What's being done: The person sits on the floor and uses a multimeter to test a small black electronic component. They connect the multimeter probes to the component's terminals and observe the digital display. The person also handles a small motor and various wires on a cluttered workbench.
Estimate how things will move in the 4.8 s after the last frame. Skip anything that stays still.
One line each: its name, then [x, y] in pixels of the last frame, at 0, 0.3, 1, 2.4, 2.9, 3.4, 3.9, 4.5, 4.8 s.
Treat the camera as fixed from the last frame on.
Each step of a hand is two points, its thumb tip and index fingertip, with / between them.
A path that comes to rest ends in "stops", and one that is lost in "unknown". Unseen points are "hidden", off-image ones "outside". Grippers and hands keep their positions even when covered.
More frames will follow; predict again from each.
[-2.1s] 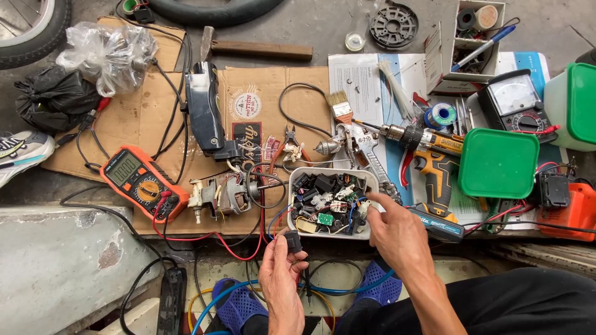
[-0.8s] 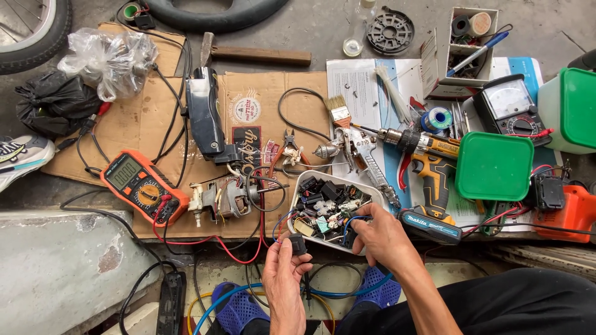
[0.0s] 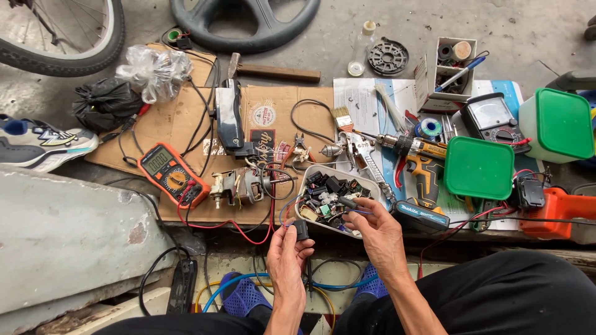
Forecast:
black capacitor with red and blue leads: [300, 230] [300, 233] [302, 232] [314, 237] [311, 240] [311, 238] [310, 238] stops
left hand: [290, 229]/[294, 225] [290, 233]/[294, 228] [293, 233]/[295, 227] [303, 234]/[312, 231] [298, 233]/[306, 229] [303, 236]/[311, 229] [296, 237]/[310, 231] [296, 236]/[301, 231] [296, 235]/[303, 230]
right hand: [352, 213]/[352, 201] [356, 213]/[361, 204] [349, 217]/[353, 205] [314, 253]/[317, 228] [306, 255]/[319, 235] [307, 253]/[312, 228] [315, 252]/[309, 230] [319, 243]/[317, 232] [320, 242]/[316, 228]

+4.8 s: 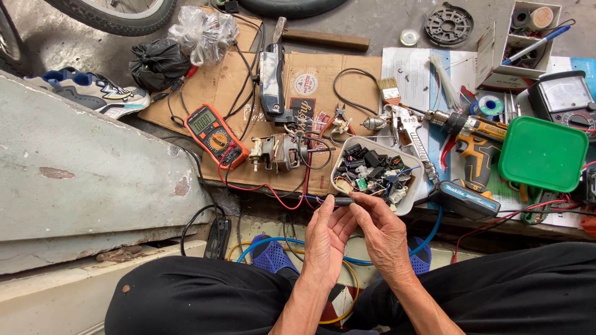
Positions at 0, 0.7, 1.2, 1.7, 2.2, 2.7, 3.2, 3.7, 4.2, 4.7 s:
black capacitor with red and blue leads: [343, 200] [343, 200] [344, 201] [345, 202] [345, 203] [344, 201] [345, 201] [345, 202] [345, 202] [326, 208]
left hand: [331, 200]/[337, 197] [331, 200]/[336, 200] [331, 199]/[339, 198] [333, 200]/[347, 202] [332, 200]/[347, 199] [331, 199]/[341, 199] [332, 199]/[341, 199] [332, 201]/[342, 199] [332, 200]/[342, 199] [308, 202]/[323, 198]
right hand: [355, 209]/[352, 196] [356, 208]/[353, 196] [356, 206]/[353, 197] [358, 204]/[354, 199] [358, 205]/[355, 198] [357, 207]/[354, 198] [358, 208]/[353, 198] [358, 207]/[354, 197] [358, 206]/[353, 197] [336, 217]/[333, 208]

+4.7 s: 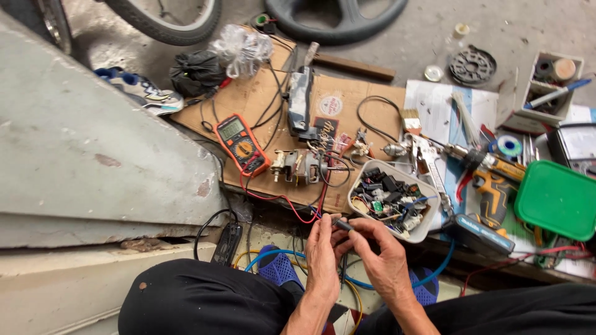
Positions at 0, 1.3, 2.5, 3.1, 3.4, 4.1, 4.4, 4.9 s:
black capacitor with red and blue leads: [343, 225] [315, 257] [325, 259] [328, 269] [325, 256] [326, 252] [333, 248] [319, 233]
left hand: [325, 218]/[340, 216] [308, 231]/[310, 256] [316, 237]/[310, 260] [320, 245]/[308, 267] [316, 239]/[307, 261] [320, 242]/[311, 261] [328, 243]/[321, 254] [303, 231]/[313, 242]
right hand: [352, 235]/[349, 226] [314, 206]/[306, 210] [308, 219]/[307, 227] [357, 184]/[352, 194] [331, 217]/[314, 225] [319, 222]/[317, 226] [326, 214]/[319, 220] [362, 190]/[355, 168]

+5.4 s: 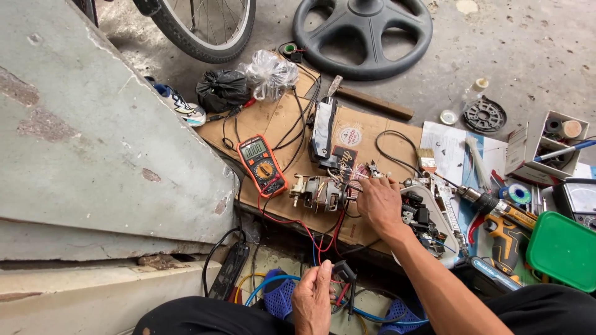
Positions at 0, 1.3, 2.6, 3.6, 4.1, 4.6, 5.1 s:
black capacitor with red and blue leads: [344, 272] [347, 274] [347, 275] [347, 279] [346, 279] [345, 275] [297, 197]
dark gray plastic appliance housing: [322, 131] [322, 131] [360, 144] stops
left hand: [326, 264]/[337, 270] [331, 266]/[344, 277] [329, 267]/[340, 271] [330, 270]/[343, 281] [331, 271]/[343, 280] [329, 269]/[341, 276] [306, 202]/[303, 213]
right hand: [363, 191]/[359, 181] [353, 206]/[352, 193] [344, 224]/[354, 230] [355, 219]/[349, 235] [347, 223]/[348, 236] [346, 224]/[349, 230] [351, 221]/[345, 234]

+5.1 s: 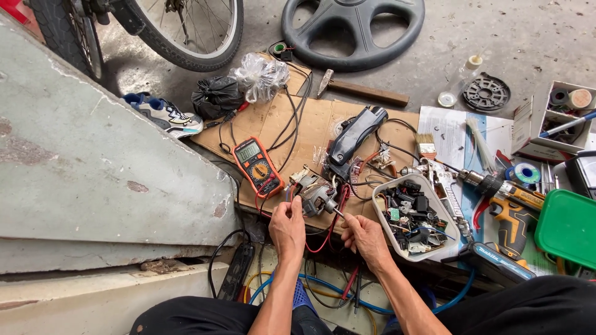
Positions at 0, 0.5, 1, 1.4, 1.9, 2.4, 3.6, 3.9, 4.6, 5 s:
left hand: [299, 199]/[298, 210] [284, 212]/[284, 202] [319, 202]/[301, 191] stops

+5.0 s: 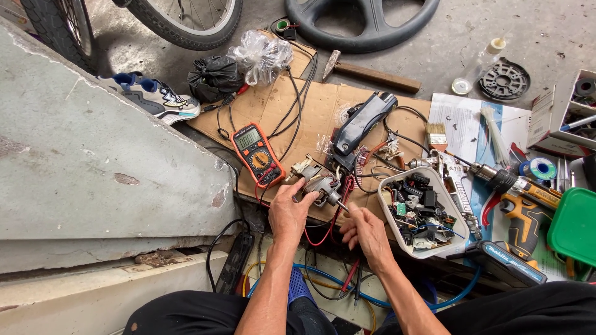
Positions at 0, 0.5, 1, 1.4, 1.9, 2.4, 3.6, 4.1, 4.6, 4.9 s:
left hand: [317, 194]/[304, 179] [316, 196]/[302, 180] [269, 212]/[292, 200] [300, 220]/[306, 207] [303, 219]/[307, 209] [299, 217]/[300, 213] [303, 193]/[304, 188] [309, 189]/[310, 184] [318, 180]/[316, 175] [312, 179]/[311, 176]
right hand: [351, 204]/[344, 217] [355, 201]/[343, 218] [291, 251]/[286, 232] [298, 238]/[301, 245] [301, 225]/[303, 224] [301, 233]/[300, 225] [314, 181]/[313, 179] [314, 185]/[313, 184] [318, 179]/[316, 177] [323, 177]/[326, 170]

